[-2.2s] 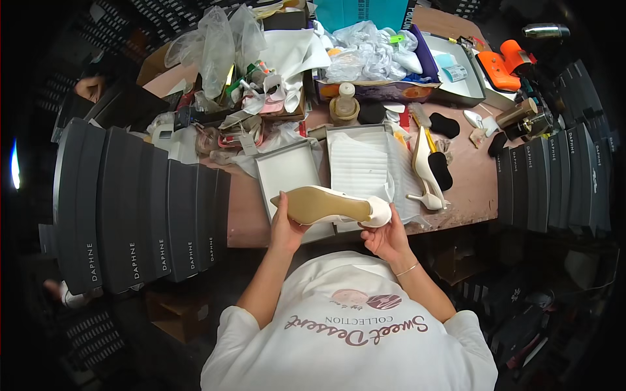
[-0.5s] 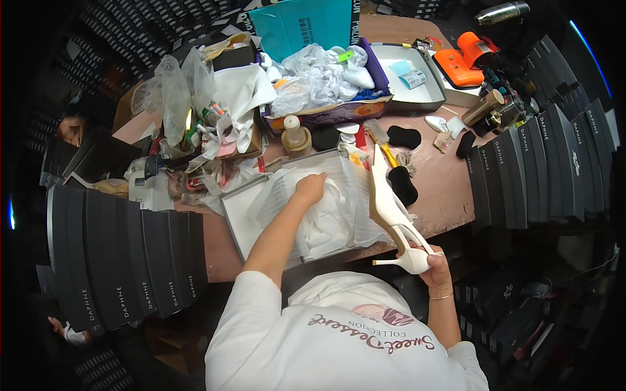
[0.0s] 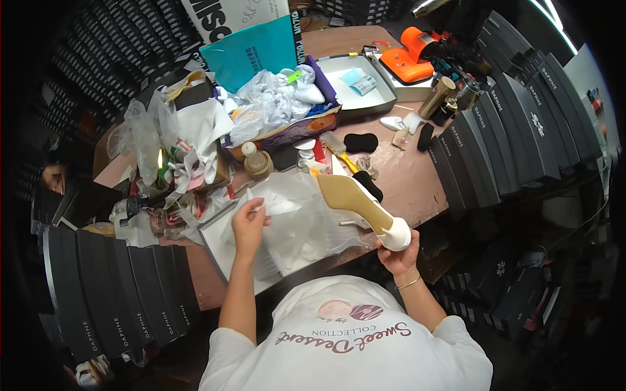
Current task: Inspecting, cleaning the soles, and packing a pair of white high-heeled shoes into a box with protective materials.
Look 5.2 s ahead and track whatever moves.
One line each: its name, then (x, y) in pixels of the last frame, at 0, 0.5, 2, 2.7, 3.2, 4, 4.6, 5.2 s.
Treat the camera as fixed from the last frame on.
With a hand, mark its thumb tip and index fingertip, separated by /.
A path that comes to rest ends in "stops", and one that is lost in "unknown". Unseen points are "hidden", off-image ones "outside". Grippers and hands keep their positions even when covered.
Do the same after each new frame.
white high-heeled shoe: (362, 207) (323, 241) (325, 219) (338, 211) (373, 188) (289, 217) (277, 217) (277, 217)
white fabric dust bag: (293, 217) (277, 223) (310, 219) (327, 222) (370, 191) (277, 231) (272, 224) (272, 224)
white fabric dust bag: hidden hidden hidden hidden hidden hidden (309, 186) (319, 230)
ribbed white wrapping paper: (313, 230) (313, 230) (313, 230) (313, 230) (313, 230) (250, 245) (251, 244) (237, 242)
left hand: (263, 209)/(262, 199) (274, 265)/(266, 238) (335, 264)/(349, 251) (334, 275)/(321, 245) (356, 242)/(337, 212) (230, 263)/(227, 261) (235, 256)/(232, 255) (229, 263)/(232, 261)
right hand: (411, 227)/(389, 219) (355, 244)/(342, 246) (344, 249)/(338, 239) (328, 248)/(326, 230) (387, 240)/(388, 205) (296, 250)/(295, 235) (325, 184)/(329, 178) (292, 246)/(296, 236)

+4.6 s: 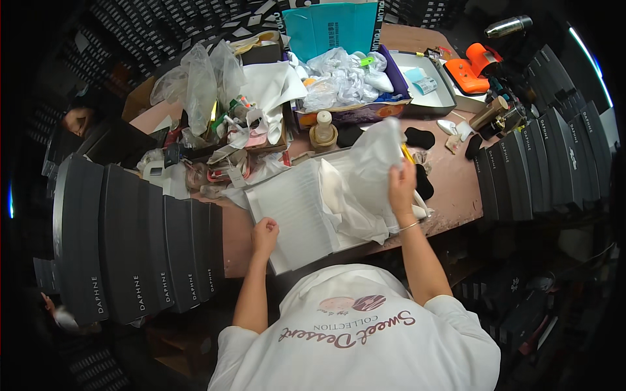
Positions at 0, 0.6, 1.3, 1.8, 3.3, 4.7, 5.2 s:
white high-heeled shoe: (420, 207) (420, 207) (420, 207) (420, 207) (496, 195) (445, 215) (438, 207)
white fabric dust bag: (378, 166) (368, 213) (380, 206) (372, 212) (377, 199) (346, 193) (346, 193)
ribbed white wrapping paper: (298, 215) (295, 209) (338, 176) (359, 171) stops
left hand: (276, 225)/(273, 224) (279, 230)/(281, 228) (346, 206)/(345, 190) (347, 186)/(348, 177) (363, 180)/(362, 177) (373, 203)/(381, 198) (339, 201)/(359, 195)
right hand: (394, 167)/(397, 162) (339, 223)/(344, 214) (417, 193)/(419, 192) (376, 256)/(378, 245) (459, 254)/(458, 247) (422, 229)/(413, 240) (400, 293)/(385, 271)

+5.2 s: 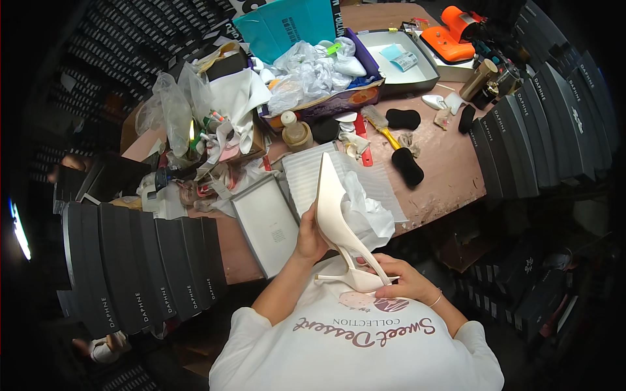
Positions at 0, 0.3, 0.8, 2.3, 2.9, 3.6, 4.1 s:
white high-heeled shoe: (339, 227) (328, 226) (348, 240) (322, 207) (298, 202) (298, 207) (297, 219)
small stained cleaning cloth: (354, 145) (354, 145) (354, 145) (356, 124) (305, 112) (336, 117) (307, 151)
small clear plastic bottle: (292, 128) (292, 128) (292, 128) (292, 128) (289, 127) (311, 116) (285, 131)
left hand: (307, 204)/(332, 195) (303, 186)/(325, 173) (330, 194)/(345, 182) (293, 188)/(298, 183) (291, 189)/(293, 183) (290, 187)/(293, 180) (284, 188)/(288, 179)
right hand: (377, 297)/(363, 273) (374, 287)/(364, 268) (369, 195)/(373, 160) (356, 117)/(359, 120) (295, 122)/(290, 117) (342, 101)/(349, 94) (308, 141)/(302, 134)

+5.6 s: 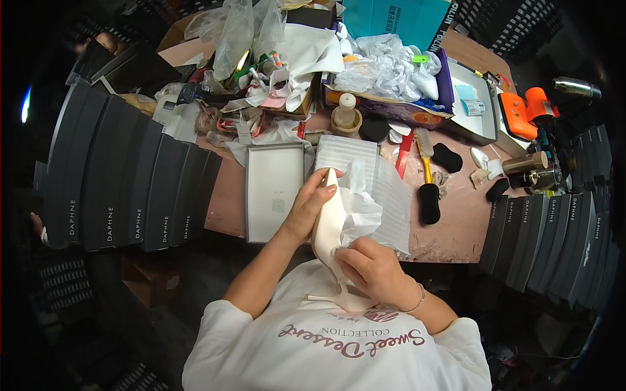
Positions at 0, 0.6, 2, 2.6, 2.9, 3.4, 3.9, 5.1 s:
white high-heeled shoe: (330, 239) (328, 239) (330, 242) (329, 241) (340, 236) (365, 226) (374, 230) (329, 237)
small stained cleaning cloth: (344, 256) (344, 256) (341, 252) (349, 256) (352, 255) (364, 231) (391, 232) (406, 152)
left hand: (333, 185)/(342, 173) (332, 190)/(342, 178) (333, 189)/(341, 175) (329, 188)/(339, 172) (342, 187)/(349, 172) (367, 179)/(366, 164) (368, 178)/(367, 163) (291, 197)/(303, 169)
right hand: (343, 259)/(338, 249) (344, 267)/(339, 256) (347, 264)/(338, 252) (353, 268)/(351, 257) (360, 265)/(351, 254) (386, 245)/(378, 231) (407, 231)/(403, 223) (373, 298)/(362, 257)

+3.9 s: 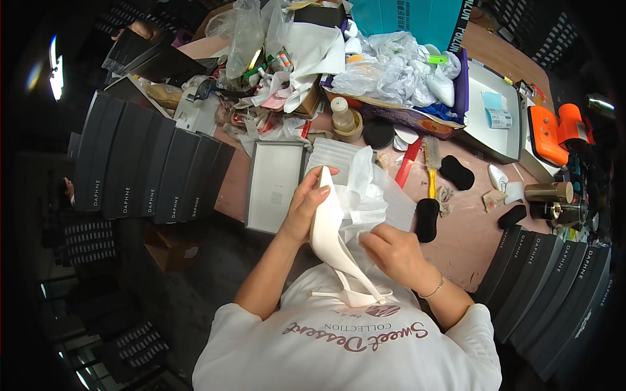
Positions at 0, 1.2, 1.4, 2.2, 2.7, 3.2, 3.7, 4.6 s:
white high-heeled shoe: (331, 240) (293, 238) (307, 255) (314, 262) (328, 252) (276, 209) (328, 203) (339, 194)
white fabric dust bag: (363, 195) (363, 195) (310, 198) (306, 206) (332, 240) (281, 210) (329, 202) (337, 193)
small stained cleaning cloth: (364, 244) (425, 153) stops
left hand: (326, 190)/(336, 172) (262, 196)/(281, 171) (278, 201)/(285, 186) (276, 231)/(285, 222) (276, 302)/(281, 311) (258, 235)/(270, 209) (310, 174)/(303, 149) (300, 201)/(294, 190)
right hand: (371, 248)/(365, 240) (315, 304)/(322, 263) (321, 327)/(321, 285) (342, 310)/(326, 273) (325, 290)/(327, 262) (268, 255)/(275, 234) (312, 248)/(346, 219) (338, 234)/(356, 211)

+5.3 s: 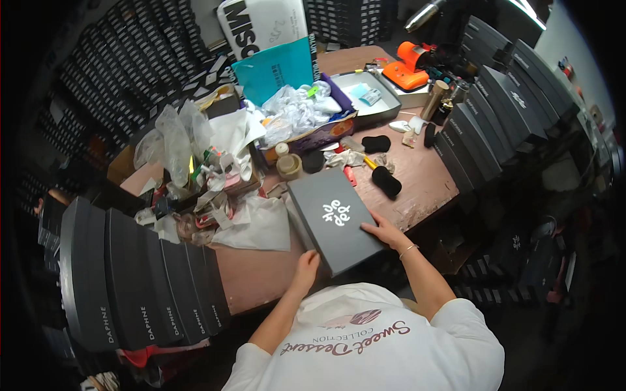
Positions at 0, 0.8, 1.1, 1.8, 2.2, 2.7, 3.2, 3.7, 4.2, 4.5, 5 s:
grey shoebox base: (331, 230) (307, 228) (366, 121) (559, 68) (561, 73) (574, 94) (580, 102) hidden hidden hidden hidden
grey shoebox lid: (336, 219) (320, 220) (406, 109) (577, 63) (573, 66) (583, 89) (588, 101) hidden hidden hidden hidden
closed grey Daphne shoebox: (86, 274) (86, 274) (86, 274) (86, 274) (86, 274) (86, 274) (86, 274) (86, 274) (94, 270) (104, 260) (315, 244)
left hand: (319, 256)/(319, 252) (292, 254)/(298, 252) (317, 170)/(333, 153) (561, 63)/(554, 53) (568, 68)/(564, 47) (574, 92)/(585, 73) (573, 95)/(585, 78) (438, 163)/(443, 138) (70, 350)/(74, 348) (82, 315)/(82, 301) (317, 264)/(313, 264)
right hand: (362, 223)/(360, 212) (337, 233)/(340, 217) (442, 176)/(420, 154) (482, 219)/(477, 218) (495, 213)/(491, 210) (514, 150)/(512, 154) (512, 165)/(505, 163) (430, 232)/(425, 233) (272, 261)/(265, 258) (122, 203)/(129, 207) (341, 239)/(329, 225)

